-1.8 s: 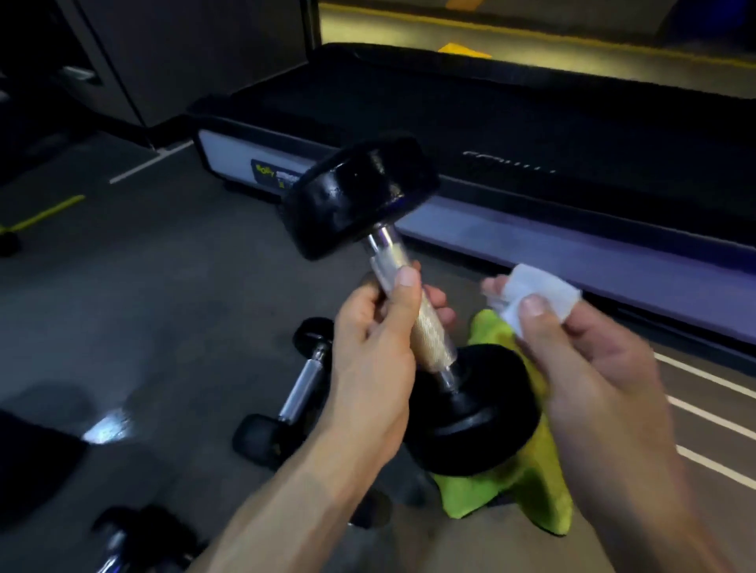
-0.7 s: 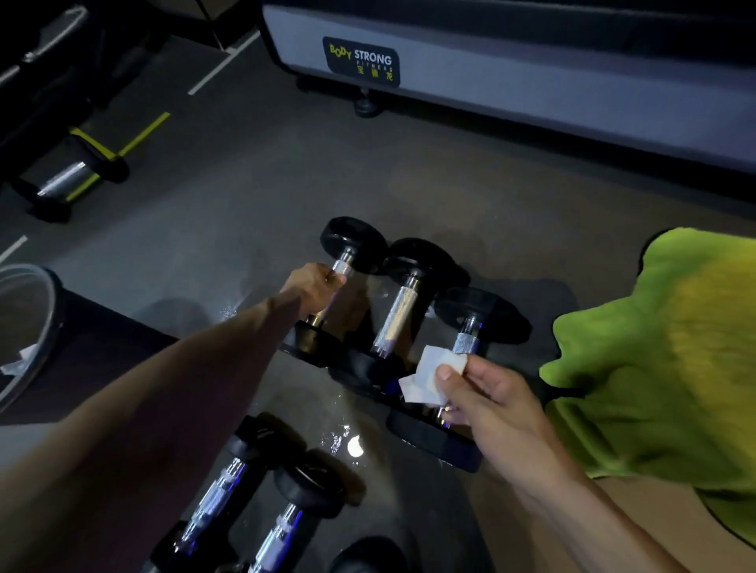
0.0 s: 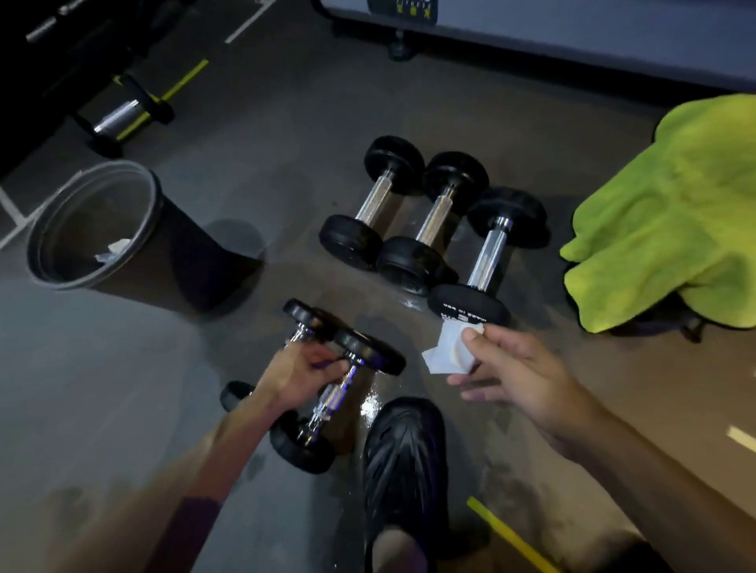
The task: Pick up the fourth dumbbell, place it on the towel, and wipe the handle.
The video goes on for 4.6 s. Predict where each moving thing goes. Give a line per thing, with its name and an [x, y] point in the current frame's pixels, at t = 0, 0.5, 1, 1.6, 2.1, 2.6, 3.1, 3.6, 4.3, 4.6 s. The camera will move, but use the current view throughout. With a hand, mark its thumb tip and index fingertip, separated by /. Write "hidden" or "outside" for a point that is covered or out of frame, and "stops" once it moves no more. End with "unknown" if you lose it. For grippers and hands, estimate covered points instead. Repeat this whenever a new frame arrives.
small black dumbbell with thin heads and knurled chrome handle: [332, 396] [339, 399] [721, 109] outside outside outside outside outside outside outside
small white wipe: [454, 348] [480, 364] outside outside outside outside outside outside outside outside
left hand: [345, 366]/[340, 367] [354, 366]/[356, 371] [597, 117]/[569, 107] outside outside outside outside outside outside outside
right hand: [462, 333]/[461, 363] [489, 348]/[478, 369] outside outside outside outside outside outside outside outside

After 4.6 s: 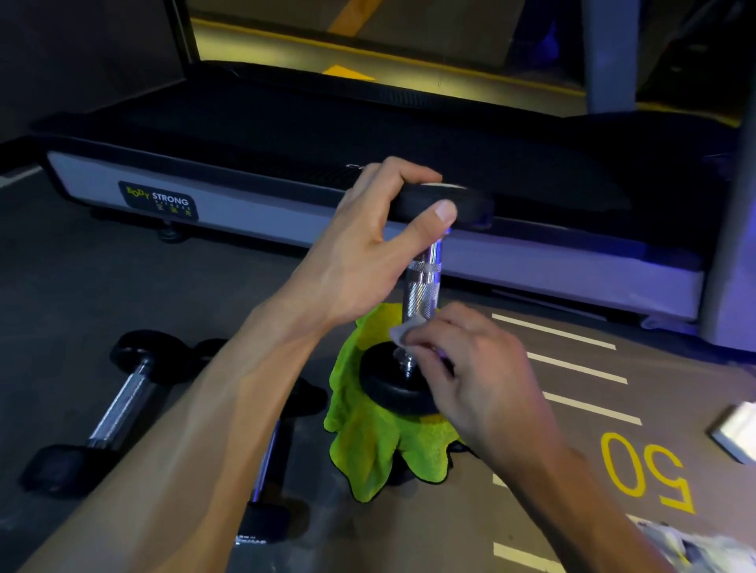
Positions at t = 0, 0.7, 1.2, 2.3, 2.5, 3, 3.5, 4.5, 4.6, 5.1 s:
small white wipe: [409, 331] [417, 267] [438, 256] [439, 246] [422, 295] [434, 336] [446, 377] [412, 354] [426, 359] [434, 329]
left hand: [447, 203]/[441, 182] [408, 178]/[439, 181] [420, 178]/[450, 180] [418, 185]/[447, 184] [411, 183]/[441, 182] [420, 187]/[450, 186] [414, 193]/[447, 197] [436, 180]/[444, 195] [441, 179]/[447, 193] [435, 175]/[444, 186]
right hand: [417, 344]/[402, 338] [437, 299]/[419, 269] [434, 275]/[423, 239] [448, 262]/[443, 245] [430, 316]/[419, 305] [424, 368]/[401, 368] [451, 376]/[443, 378] [418, 366]/[410, 364] [430, 369]/[424, 368] [439, 344]/[436, 339]

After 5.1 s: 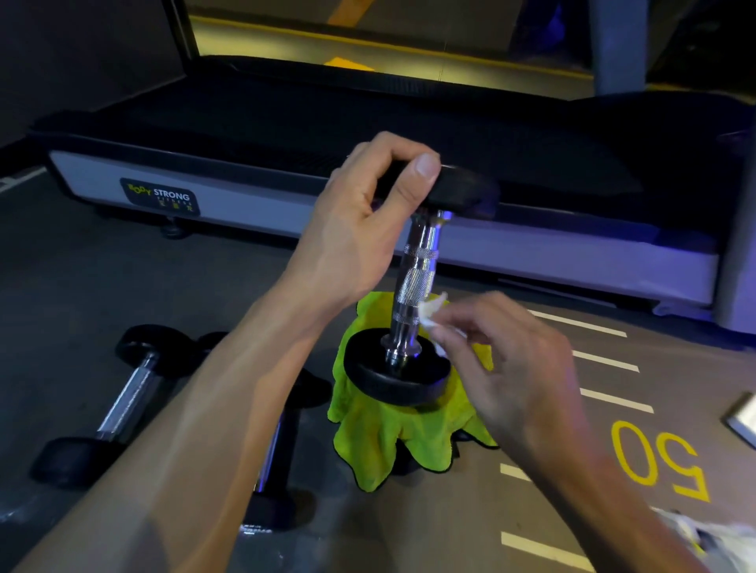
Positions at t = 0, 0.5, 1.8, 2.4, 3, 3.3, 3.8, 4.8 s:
small black dumbbell with thin heads and knurled chrome handle: [415, 284] [408, 285] [401, 280] [405, 287] [396, 283] [399, 287] [395, 278] [399, 283]
small white wipe: [433, 314] [416, 264] [436, 237] [411, 250] [397, 235] [387, 252] [408, 331] [405, 290]
left hand: [430, 150]/[440, 163] [408, 159]/[423, 166] [392, 155]/[408, 162] [417, 156]/[428, 157] [391, 162]/[405, 163] [400, 164]/[415, 164] [380, 155]/[399, 159] [431, 176]/[414, 165]
right hand: [439, 330]/[436, 324] [426, 280]/[421, 278] [440, 245]/[435, 234] [432, 240]/[428, 232] [409, 244]/[400, 223] [403, 271]/[397, 263] [420, 344]/[409, 341] [420, 283]/[410, 280]

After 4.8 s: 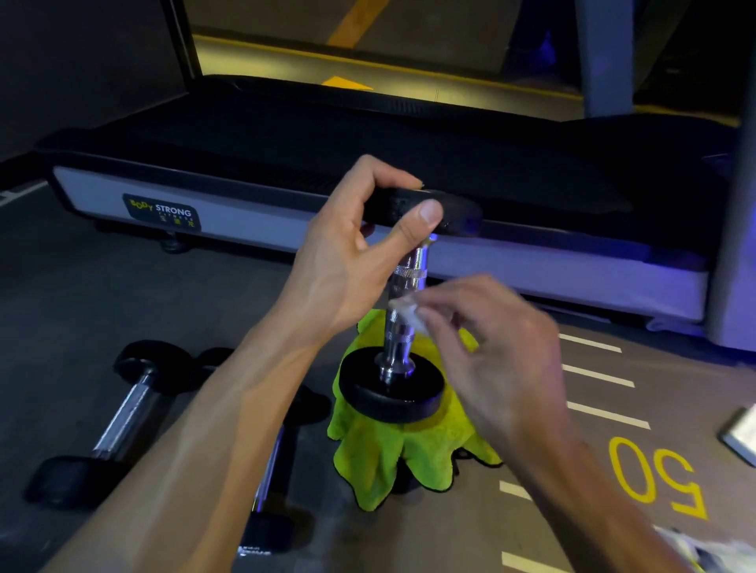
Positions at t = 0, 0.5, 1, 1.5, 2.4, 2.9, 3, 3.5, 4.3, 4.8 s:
small black dumbbell with thin heads and knurled chrome handle: [404, 306] [402, 302] [405, 308] [395, 307] [387, 302] [380, 299] [380, 300] [378, 298] [387, 303] [383, 307]
small white wipe: [409, 312] [399, 282] [407, 370] [390, 374] [369, 351] [437, 253] [412, 266] [378, 266] [410, 242] [416, 272]
left hand: [435, 205]/[419, 195] [428, 204]/[413, 196] [434, 215]/[416, 205] [408, 216]/[394, 204] [389, 203]/[379, 195] [378, 199]/[372, 191] [378, 198]/[373, 190] [378, 194]/[370, 189] [394, 199]/[385, 192] [381, 207]/[379, 198]
right hand: [424, 306]/[414, 302] [404, 317]/[393, 315] [424, 375]/[410, 383] [410, 377]/[391, 375] [388, 346]/[372, 342] [441, 268]/[447, 254] [422, 278]/[422, 265] [390, 288]/[382, 269] [407, 259]/[407, 255] [414, 281]/[412, 277]

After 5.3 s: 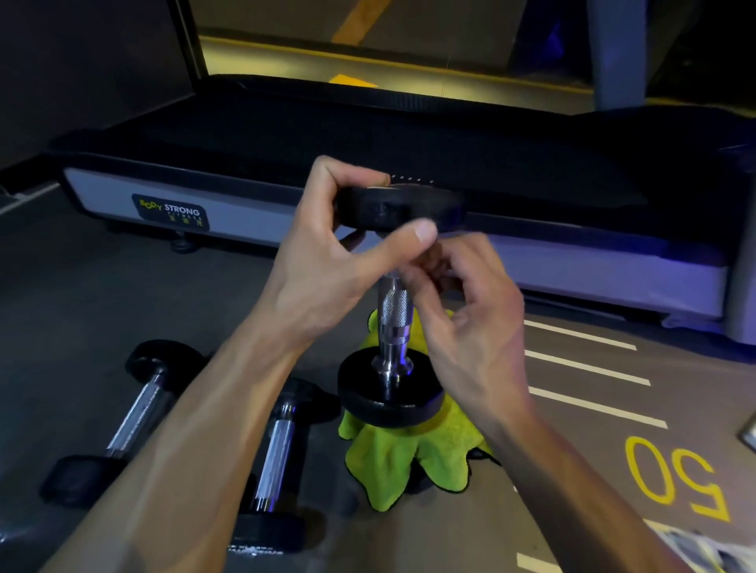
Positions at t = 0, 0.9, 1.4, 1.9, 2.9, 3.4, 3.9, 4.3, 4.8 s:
small black dumbbell with thin heads and knurled chrome handle: [396, 305] [383, 310] [385, 309] [383, 313] [414, 305] [412, 295] stops
small white wipe: [404, 272] [370, 375] [406, 356] [402, 358] [410, 287] [410, 263] [452, 283] [446, 271] [457, 252]
left hand: [425, 227]/[381, 185] [421, 244]/[351, 190] [414, 246]/[353, 191] [426, 248]/[352, 189] [447, 245]/[399, 190] [396, 169]/[399, 182] stops
right hand: [410, 269]/[410, 270] [385, 382]/[386, 395] [409, 355]/[407, 362] [407, 367]/[405, 372] [414, 317]/[406, 311] [422, 300]/[405, 273] [468, 277]/[461, 279] [429, 284]/[443, 260] [449, 257]/[456, 262]

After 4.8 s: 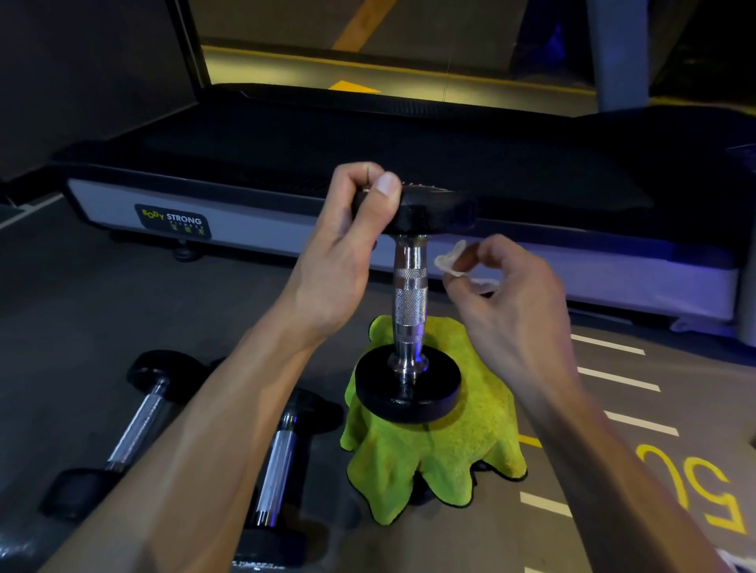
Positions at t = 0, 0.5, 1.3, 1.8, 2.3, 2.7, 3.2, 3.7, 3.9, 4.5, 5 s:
small white wipe: [456, 262] [431, 277] [413, 344] [439, 315] [447, 294] [461, 278] [455, 258] [435, 264] [389, 273] [400, 248] [419, 232]
left hand: [391, 182]/[398, 195] [390, 182]/[398, 194] [388, 182]/[393, 194] [397, 184]/[402, 196] [397, 186]/[404, 195] [395, 185]/[400, 194] [398, 189]/[403, 196] [396, 185]/[402, 195] [399, 187]/[404, 195] [386, 171]/[378, 192] [394, 173]/[382, 192]
right hand: [448, 267]/[455, 272] [423, 278]/[424, 289] [423, 287]/[430, 310] [430, 311]/[444, 305] [443, 253]/[430, 265] [455, 238]/[474, 263] [427, 254]/[430, 255] [450, 267]/[425, 259] [441, 257]/[411, 244] [395, 291]/[395, 260] [412, 229]/[380, 252]

